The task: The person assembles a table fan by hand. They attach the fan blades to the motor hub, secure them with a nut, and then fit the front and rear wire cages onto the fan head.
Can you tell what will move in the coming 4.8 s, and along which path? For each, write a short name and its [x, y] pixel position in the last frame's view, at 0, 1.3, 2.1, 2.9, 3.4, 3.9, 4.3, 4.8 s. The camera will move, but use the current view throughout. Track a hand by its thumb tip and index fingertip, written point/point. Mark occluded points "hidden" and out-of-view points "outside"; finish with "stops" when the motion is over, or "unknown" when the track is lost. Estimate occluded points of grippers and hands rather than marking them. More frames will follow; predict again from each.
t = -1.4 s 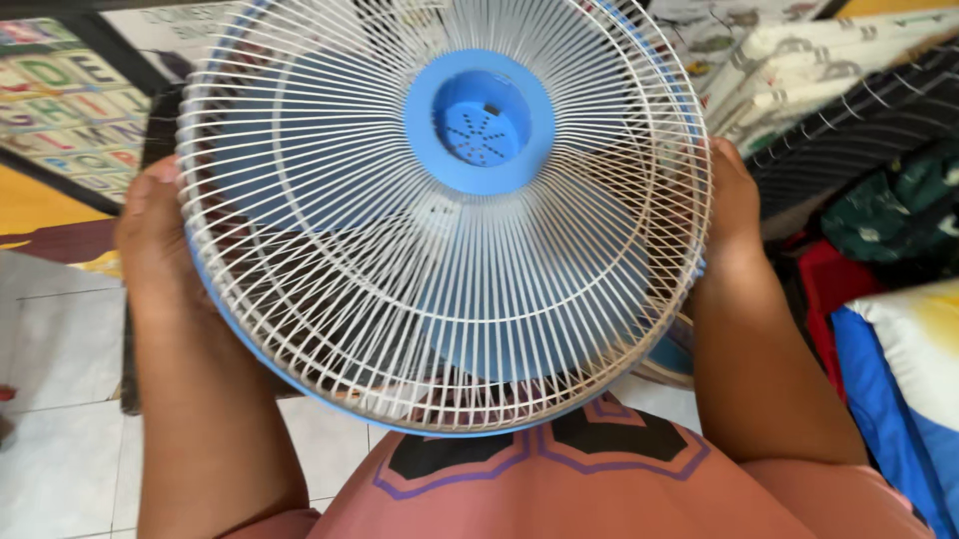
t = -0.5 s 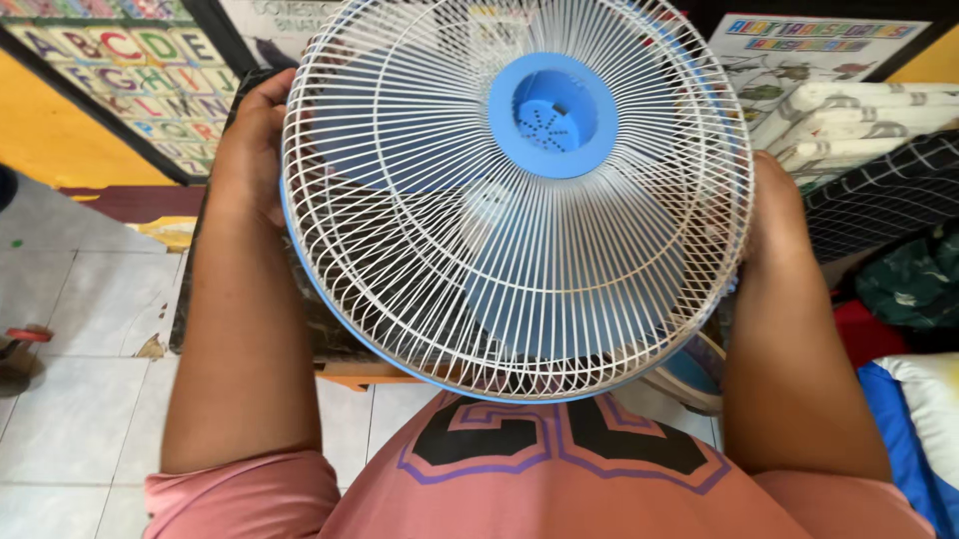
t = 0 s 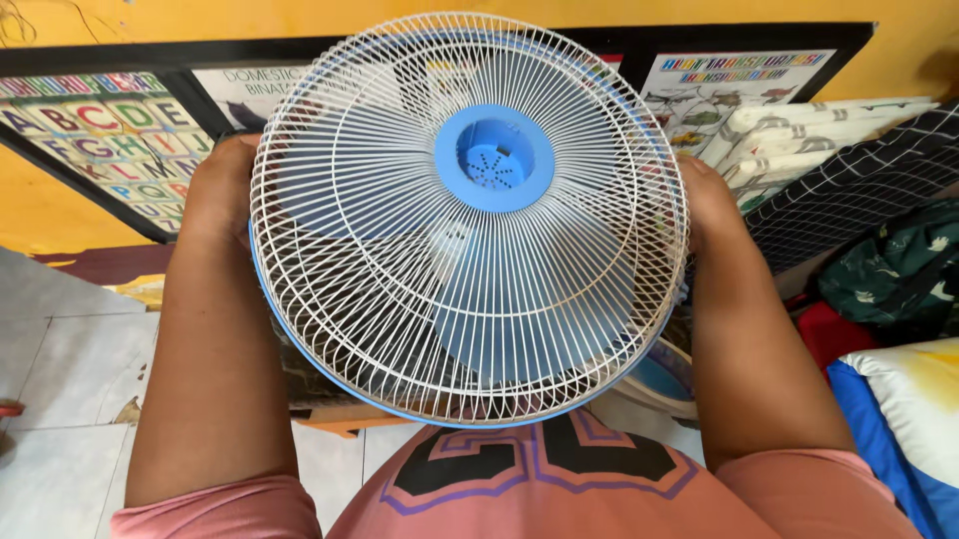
blue and white table fan with wire cage: [474, 207] [486, 215] [486, 231] [481, 240] [482, 241] [478, 241] [473, 236] [498, 233]
left hand: [275, 148]/[306, 147] [299, 98]/[328, 113] [310, 86]/[330, 105] [320, 90]/[338, 94] [335, 93]/[344, 76] [325, 99]/[338, 93] [313, 62]/[328, 59] [496, 112]/[500, 12]
right hand: [666, 155]/[649, 164] [643, 114]/[629, 119] [625, 94]/[610, 118] [612, 108]/[602, 124] [616, 93]/[615, 110] [611, 84]/[613, 108] [620, 77]/[621, 102] [498, 86]/[506, 18]

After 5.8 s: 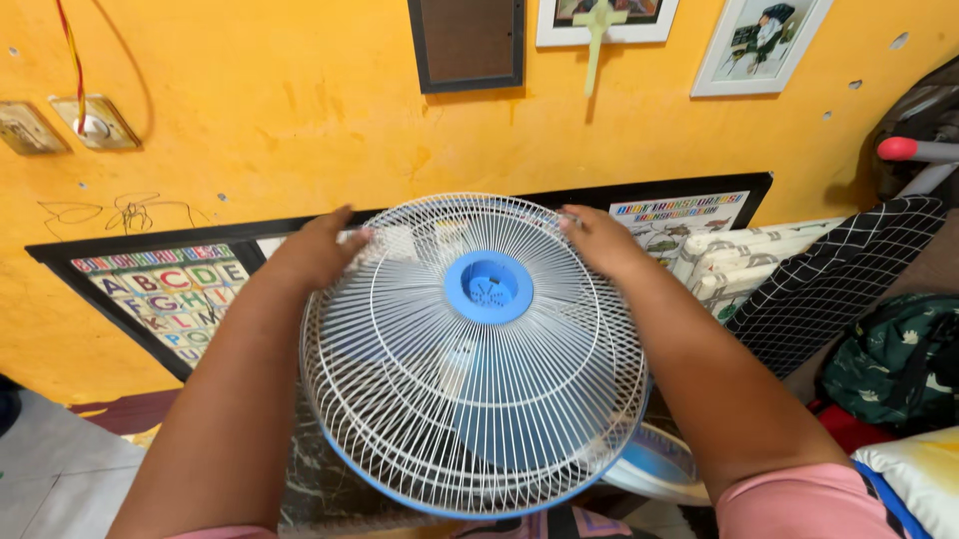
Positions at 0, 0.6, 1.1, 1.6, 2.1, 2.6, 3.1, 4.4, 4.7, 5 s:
blue and white table fan with wire cage: [479, 341] [496, 371] [484, 394] [480, 390] [487, 394] [486, 398] [485, 398] [488, 392] stops
left hand: [371, 233]/[347, 207] [347, 301]/[340, 278] [319, 376]/[302, 336] [312, 385]/[300, 350] [316, 375]/[319, 354] [314, 364]/[321, 361] [311, 360]/[319, 354] [330, 296]/[351, 307] [332, 293]/[353, 289] [355, 267]/[363, 274]
right hand: [556, 220]/[563, 206] [614, 265]/[621, 246] [606, 285]/[605, 260] [621, 278]/[609, 266] [631, 270]/[618, 274] [625, 273]/[618, 279] [622, 271]/[618, 274] [584, 236]/[602, 261] [583, 235]/[593, 253] [577, 227]/[575, 230]

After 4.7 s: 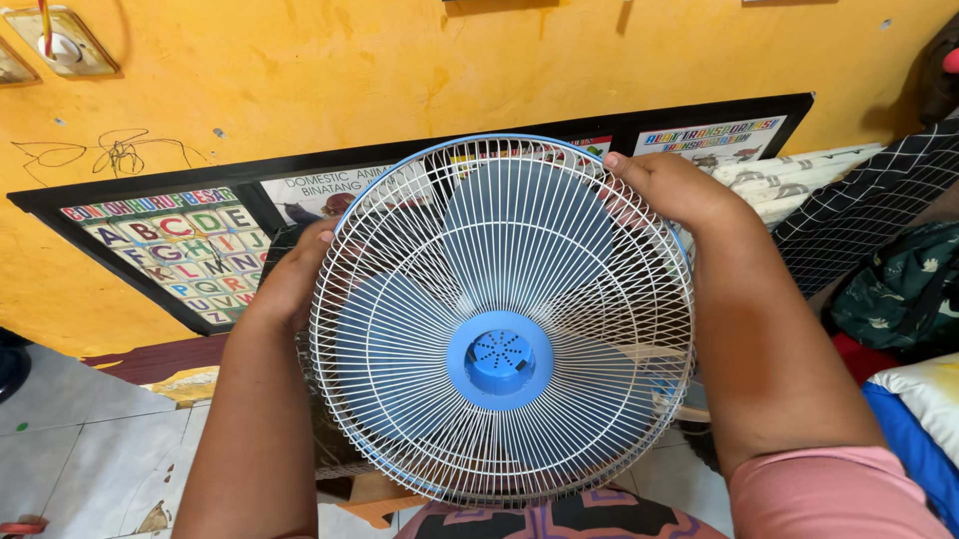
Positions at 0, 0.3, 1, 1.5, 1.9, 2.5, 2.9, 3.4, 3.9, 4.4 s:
blue and white table fan with wire cage: [501, 329] [505, 328] [502, 332] [510, 321] [503, 299] [507, 291] [511, 280] [502, 254] [486, 258] [461, 254]
left hand: [328, 233]/[351, 228] [351, 203]/[360, 211] [366, 194]/[366, 214] [328, 213]/[330, 232] [303, 270]/[317, 269] [312, 285]/[321, 288] [312, 337]/[348, 321] [312, 336]/[352, 313] [344, 390]/[363, 345] [358, 386]/[349, 350]
right hand: [606, 158]/[613, 179] [600, 149]/[595, 153] [552, 138]/[555, 146] [635, 190]/[633, 164] [703, 283]/[693, 261] [713, 293]/[694, 295] [692, 328]/[668, 316] [672, 294]/[648, 280] [640, 353]/[623, 335] [611, 350]/[602, 344]

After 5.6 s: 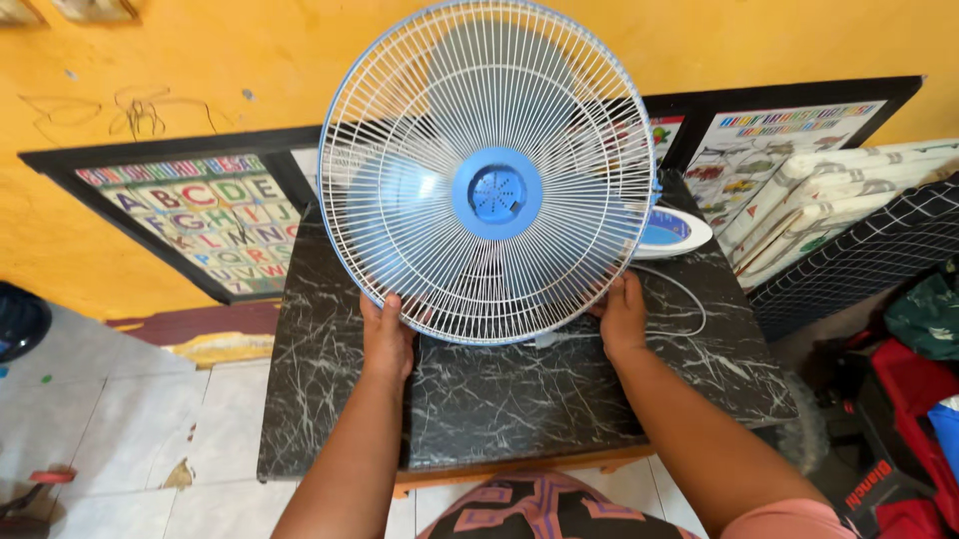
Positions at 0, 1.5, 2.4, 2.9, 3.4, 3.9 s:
left hand: [395, 292]/[375, 269] [479, 261]/[454, 205] [492, 248]/[474, 224] [490, 245]/[473, 205] [492, 245]/[474, 212] [518, 258]/[497, 205]
right hand: [617, 273]/[607, 267] [539, 235]/[553, 186] [510, 235]/[518, 182] [507, 236]/[515, 183] [508, 235]/[518, 182] [527, 233]/[534, 183]

